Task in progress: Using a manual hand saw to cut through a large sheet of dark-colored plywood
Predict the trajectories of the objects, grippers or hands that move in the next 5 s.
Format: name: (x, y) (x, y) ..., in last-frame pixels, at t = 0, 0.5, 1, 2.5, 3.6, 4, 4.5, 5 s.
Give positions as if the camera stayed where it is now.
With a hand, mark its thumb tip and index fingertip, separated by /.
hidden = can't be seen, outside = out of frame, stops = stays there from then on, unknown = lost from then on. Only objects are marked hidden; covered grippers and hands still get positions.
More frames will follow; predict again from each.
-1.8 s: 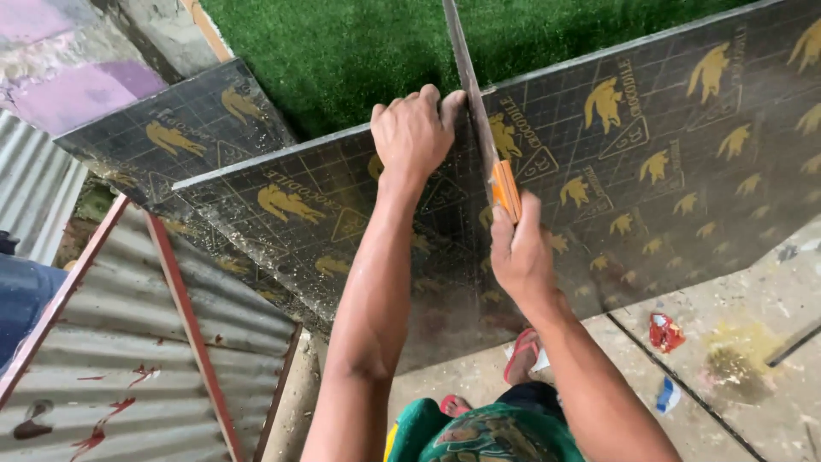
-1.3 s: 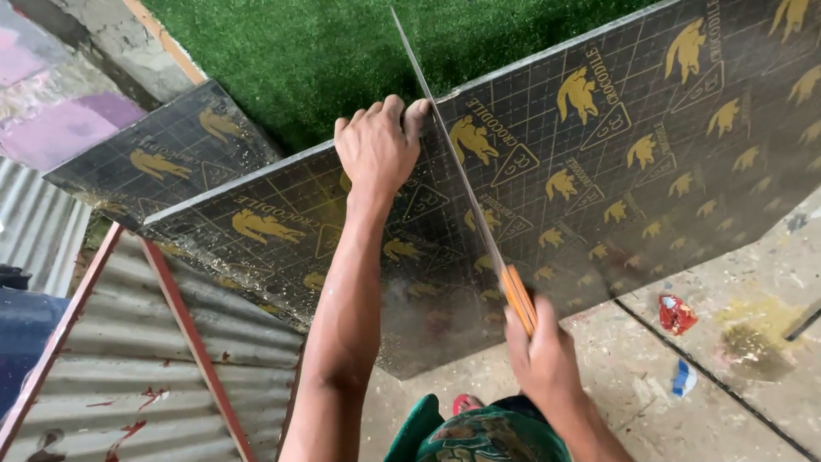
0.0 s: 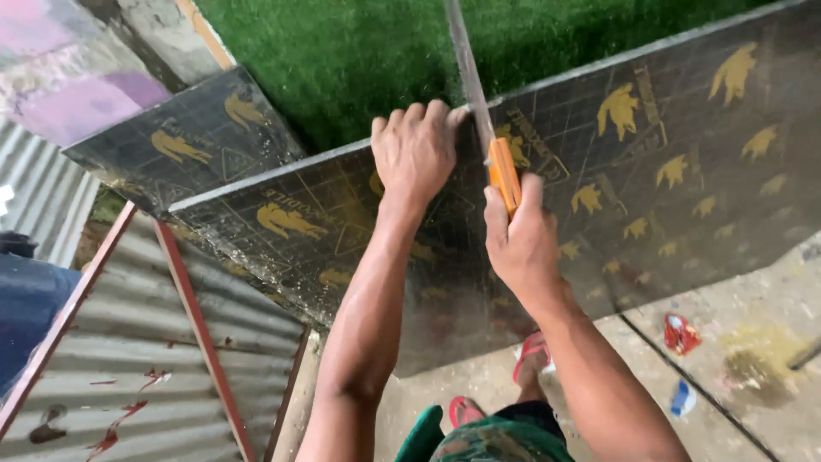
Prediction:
hand saw with orange handle: (477, 100) (500, 173) (483, 109) (484, 120) (516, 233) (498, 153) (484, 121) (483, 111)
right hand: (493, 189)/(512, 188) (516, 276)/(526, 274) (493, 198)/(509, 205) (495, 210)/(512, 213) (538, 337)/(554, 334) (516, 248)/(528, 242) (493, 211)/(509, 210) (511, 212)/(519, 178)

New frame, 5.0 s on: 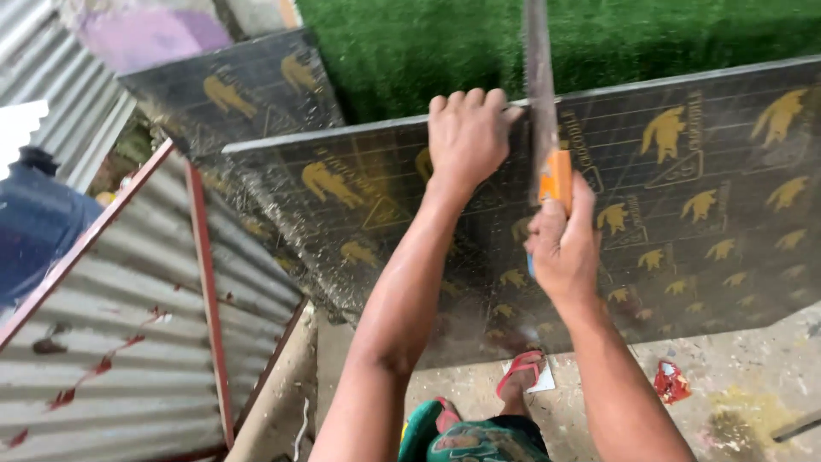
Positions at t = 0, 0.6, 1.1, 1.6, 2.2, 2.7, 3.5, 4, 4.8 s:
hand saw with orange handle: (544, 103) (543, 167) (550, 254) (542, 182) (547, 132) (541, 120) (548, 104) (540, 163) (537, 111)
right hand: (553, 202)/(564, 174) (553, 273)/(556, 276) (573, 370)/(578, 346) (535, 289)/(557, 277) (537, 236)/(558, 227) (534, 212)/(547, 216) (537, 198)/(554, 198) (536, 254)/(555, 252) (524, 196)/(542, 196)

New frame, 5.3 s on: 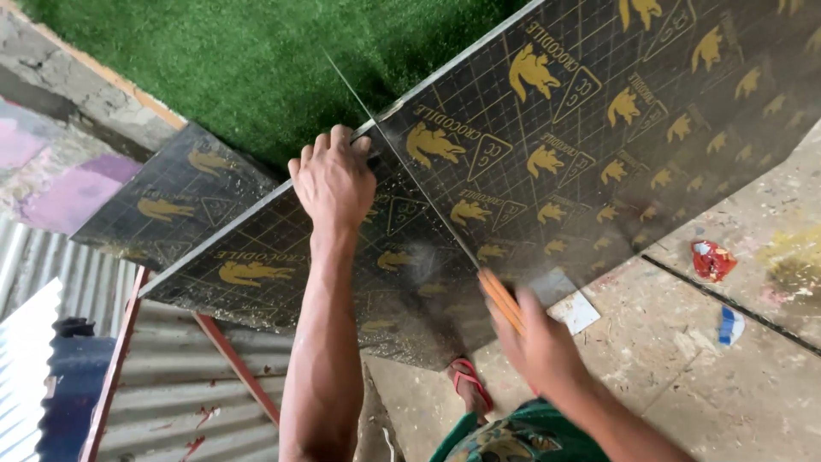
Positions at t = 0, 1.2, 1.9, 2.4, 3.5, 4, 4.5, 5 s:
hand saw with orange handle: (445, 221) (451, 231) (459, 240) (382, 136) (448, 213) (468, 234) (373, 119) (370, 135)
left hand: (360, 135)/(349, 144) (356, 141)/(348, 147) (366, 140)/(348, 143) (364, 140)/(348, 144) (360, 133)/(350, 146) (362, 137)/(350, 143) (337, 129)/(347, 145) (350, 116)/(355, 167)
right hand: (492, 320)/(508, 316) (505, 332)/(517, 328) (503, 336)/(518, 316) (419, 224)/(441, 210) (495, 305)/(500, 295) (520, 334)/(523, 309) (418, 201)/(430, 196) (415, 241)/(447, 181)

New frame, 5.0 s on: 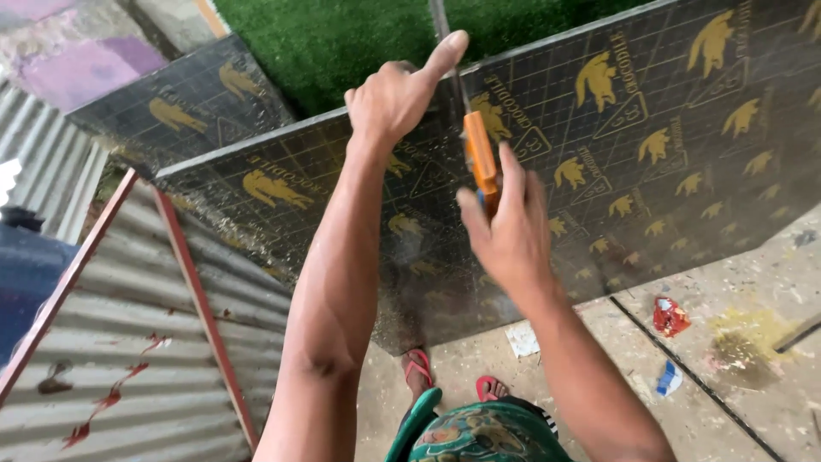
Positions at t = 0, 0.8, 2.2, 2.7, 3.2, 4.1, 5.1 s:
hand saw with orange handle: (457, 80) (459, 81) (475, 139) (466, 98) (480, 174) (466, 106) (493, 204)
left hand: (459, 48)/(425, 110) (467, 44)/(419, 98) (437, 111)/(415, 81) (433, 113)/(411, 83) (436, 112)/(414, 84) (434, 106)/(411, 79) (437, 107)/(421, 76)
right hand: (462, 195)/(508, 148) (465, 215)/(459, 208) (493, 231)/(503, 239) (473, 173)/(489, 181) (499, 255)/(503, 263) (475, 190)/(487, 196) (516, 292)/(524, 295)

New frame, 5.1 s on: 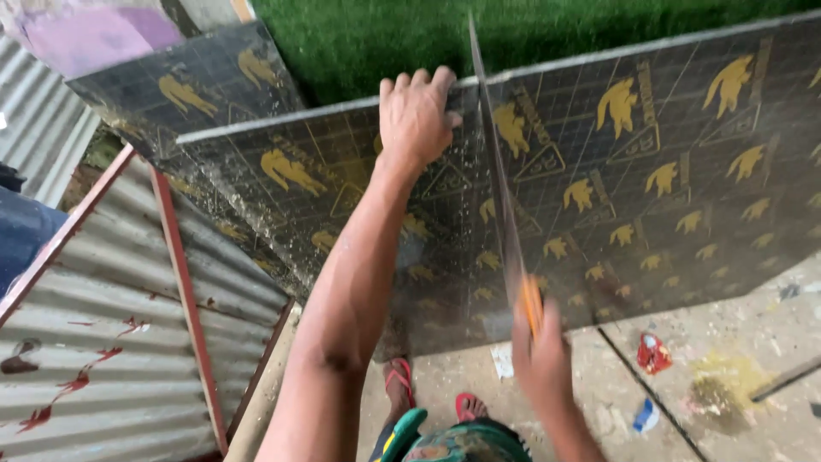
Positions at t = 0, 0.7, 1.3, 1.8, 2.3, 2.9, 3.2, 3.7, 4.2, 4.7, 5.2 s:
hand saw with orange handle: (505, 216) (481, 46) (517, 228) (496, 109) (489, 60) (505, 184) (489, 81) (493, 118) (513, 236) (494, 120) (488, 105)
right hand: (520, 306)/(528, 311) (523, 125)/(527, 92) (554, 363)/(547, 370) (523, 228)/(517, 219) (515, 168)/(508, 167) (542, 297)/(538, 312) (515, 207)/(508, 211) (536, 226)/(520, 235) (543, 354)/(535, 361) (509, 234)/(506, 238) (503, 218)/(509, 192)

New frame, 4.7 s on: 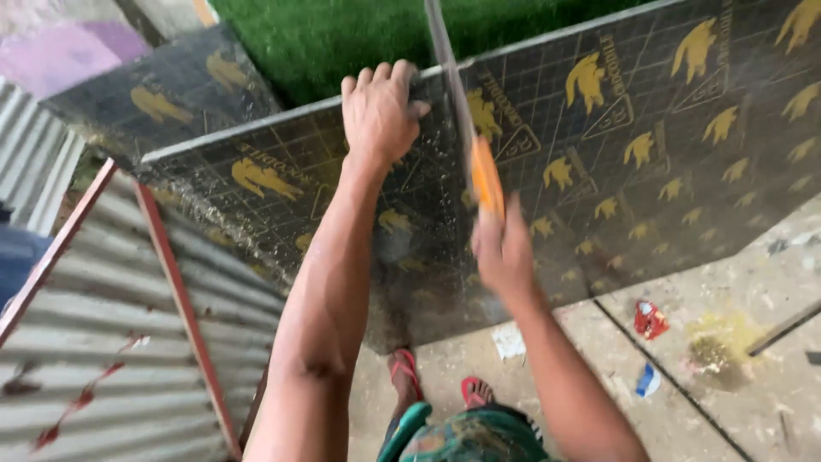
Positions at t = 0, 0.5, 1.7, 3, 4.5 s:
hand saw with orange handle: (460, 105) (454, 91) (501, 238) (479, 165) (496, 236)
right hand: (486, 218)/(485, 223) (479, 203)/(483, 176) (535, 334)/(524, 330) (510, 275)/(507, 282) (526, 340)/(519, 341)

